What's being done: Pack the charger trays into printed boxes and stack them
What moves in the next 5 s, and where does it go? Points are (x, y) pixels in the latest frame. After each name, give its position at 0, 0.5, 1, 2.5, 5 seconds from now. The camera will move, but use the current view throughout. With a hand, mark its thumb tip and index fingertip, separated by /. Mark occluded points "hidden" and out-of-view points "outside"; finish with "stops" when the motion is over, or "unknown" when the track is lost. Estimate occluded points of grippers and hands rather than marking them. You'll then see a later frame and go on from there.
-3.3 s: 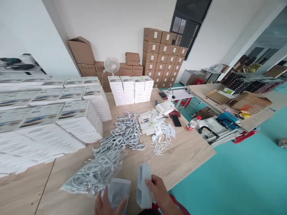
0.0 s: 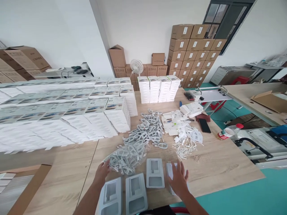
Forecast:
clear plastic bag: (126, 158) (129, 156) (131, 139) (95, 108) hidden
bunch of coiled white cables: (127, 158) (129, 157) (136, 141) (133, 148) hidden
white plastic charger tray: (176, 177) (176, 178) (171, 173) (173, 171) hidden
left hand: (108, 159)/(108, 161) (114, 150)/(113, 155) (125, 112)/(123, 119) (29, 91)/(51, 93) unknown
right hand: (171, 176)/(172, 163) (177, 178)/(183, 168) (174, 174)/(178, 164) (157, 173)/(157, 164) unknown

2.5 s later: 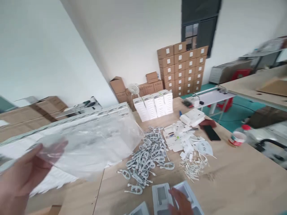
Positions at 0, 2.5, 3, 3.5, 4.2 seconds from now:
clear plastic bag: (92, 143) hidden hidden outside outside

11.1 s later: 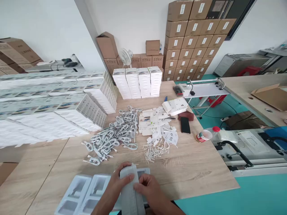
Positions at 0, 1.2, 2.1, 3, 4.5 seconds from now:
small stack of white trays: (131, 190) (147, 194) (123, 183) (163, 166) (184, 158)
white plastic charger tray: hidden hidden (182, 181) (172, 176) (172, 176)
white plastic charger tray: hidden hidden hidden (204, 168) (219, 164)
left hand: (133, 172)/(131, 164) (152, 185)/(148, 169) (120, 166)/(119, 156) (168, 151)/(162, 145) (187, 144)/(178, 139)
right hand: (135, 185)/(140, 187) (151, 193)/(155, 197) (184, 171)/(185, 174) (206, 163)/(201, 166) (214, 160)/(211, 161)

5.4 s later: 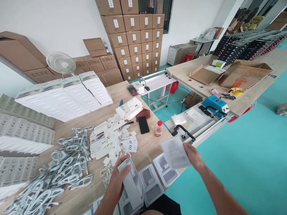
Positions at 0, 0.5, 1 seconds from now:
small stack of white trays: (132, 184) (133, 187) (141, 186)
white plastic charger tray: (176, 153) (173, 161) (175, 161)
left hand: (131, 164)/(129, 158) (133, 167)/(130, 161) (142, 168)/(137, 159)
right hand: (180, 144)/(178, 149) (178, 149)/(176, 150) (138, 187)/(144, 188)

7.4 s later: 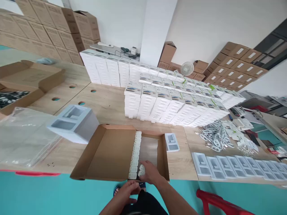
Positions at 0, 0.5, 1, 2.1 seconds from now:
handful of white chargers: (142, 171) (145, 174) (189, 170) (210, 161)
right hand: (141, 179)/(139, 164) (146, 185)/(145, 163) (200, 174)/(196, 164) (218, 165)/(213, 158)

